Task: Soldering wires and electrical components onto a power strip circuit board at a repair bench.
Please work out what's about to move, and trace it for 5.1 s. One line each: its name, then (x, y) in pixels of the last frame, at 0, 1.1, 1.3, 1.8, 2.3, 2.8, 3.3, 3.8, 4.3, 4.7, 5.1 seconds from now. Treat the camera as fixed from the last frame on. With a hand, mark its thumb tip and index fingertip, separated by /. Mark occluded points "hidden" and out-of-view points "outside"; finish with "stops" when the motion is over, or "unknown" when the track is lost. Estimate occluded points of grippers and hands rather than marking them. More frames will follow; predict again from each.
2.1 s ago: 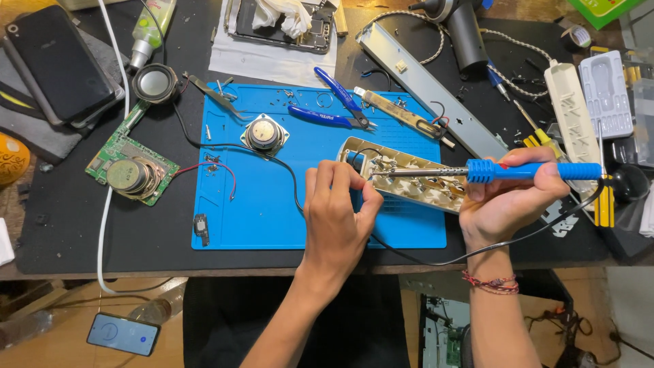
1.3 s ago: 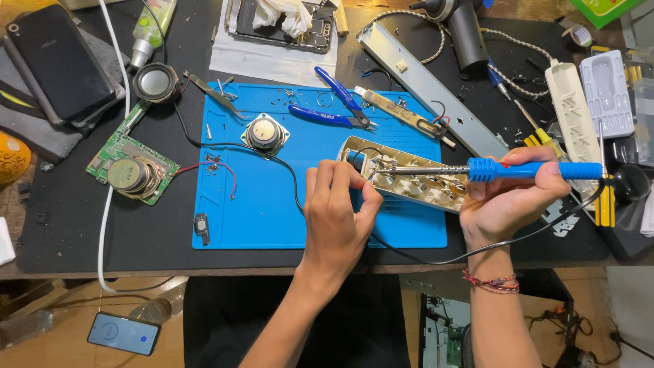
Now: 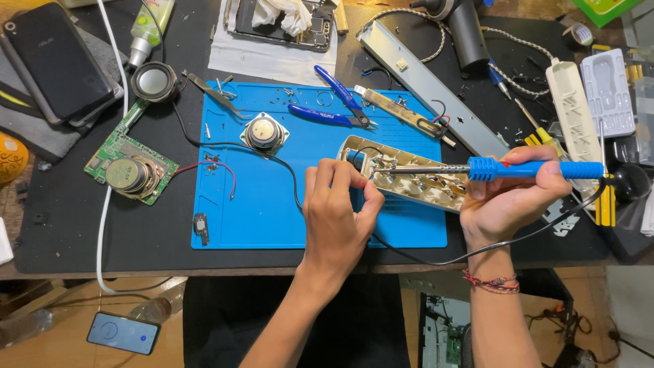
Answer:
blue soldering iron: (482, 169) (482, 168) (481, 168) (482, 168) (483, 168) (484, 168) (488, 168) (490, 169) (492, 175) (489, 182) (476, 210)
thin blue wire: (370, 179) (370, 180) (367, 181) (362, 188) (362, 188) (362, 188) (356, 193) (357, 201) (352, 200) (351, 198) (347, 194)
left hand: (365, 185)/(360, 186) (367, 186)/(360, 184) (369, 185)/(360, 181) (363, 197)/(350, 173) (365, 196)/(354, 170) (357, 200)/(351, 167) (351, 194)/(355, 179) (367, 208)/(354, 186) (349, 204)/(351, 188) (349, 201)/(350, 189) (346, 197)/(347, 185)
right hand: (555, 167)/(512, 166) (554, 164)/(510, 166) (553, 164)/(509, 166) (552, 165)/(510, 165) (555, 165)/(509, 165) (555, 165)/(513, 165) (563, 166)/(516, 166) (559, 166)/(515, 167) (561, 168)/(516, 172) (557, 168)/(517, 176) (554, 219)/(508, 210)

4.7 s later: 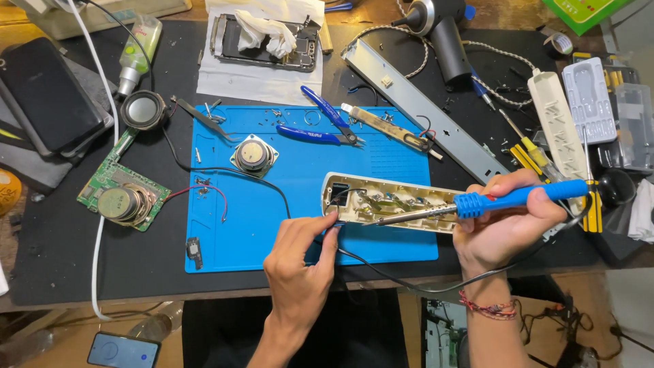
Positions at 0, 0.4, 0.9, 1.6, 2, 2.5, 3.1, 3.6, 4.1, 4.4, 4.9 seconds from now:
blue soldering iron: (471, 204) (458, 234) (416, 241) (416, 242) (415, 236) (417, 241) (415, 245) (415, 244) (411, 239) (416, 240) (440, 253)
right hand: (535, 191)/(498, 198) (531, 245)/(489, 232) (454, 267)/(432, 244) (455, 266)/(433, 243) (454, 258)/(432, 236) (461, 266)/(437, 243) (457, 270)/(435, 246) (457, 273)/(435, 246) (450, 262)/(428, 242) (460, 267)/(435, 242) (501, 274)/(463, 257)

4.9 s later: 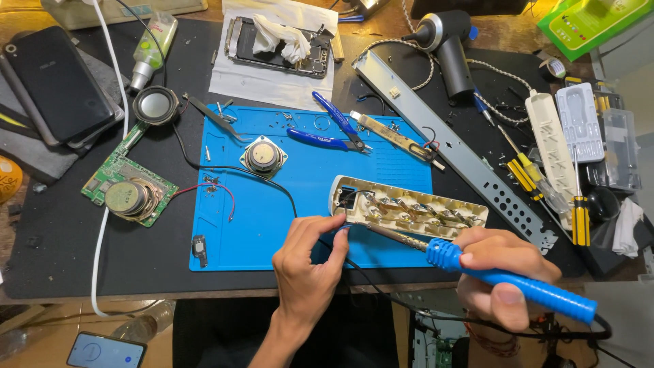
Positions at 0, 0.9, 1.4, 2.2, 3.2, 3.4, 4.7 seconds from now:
blue soldering iron: (450, 257) (478, 193) (310, 211) (280, 178) (229, 180) (204, 187) (200, 186)
left hand: (344, 230)/(343, 218) (355, 229)/(342, 209) (314, 287)/(328, 267) (268, 235)/(264, 217) (231, 230)/(216, 219) (215, 234)/(197, 230) (224, 217)/(208, 212)
right hand: (509, 277)/(472, 262) (510, 254)/(505, 219) (303, 287)/(306, 239) (292, 282)/(272, 263) (262, 259)/(231, 243) (222, 264)/(179, 242) (284, 207)/(258, 186)

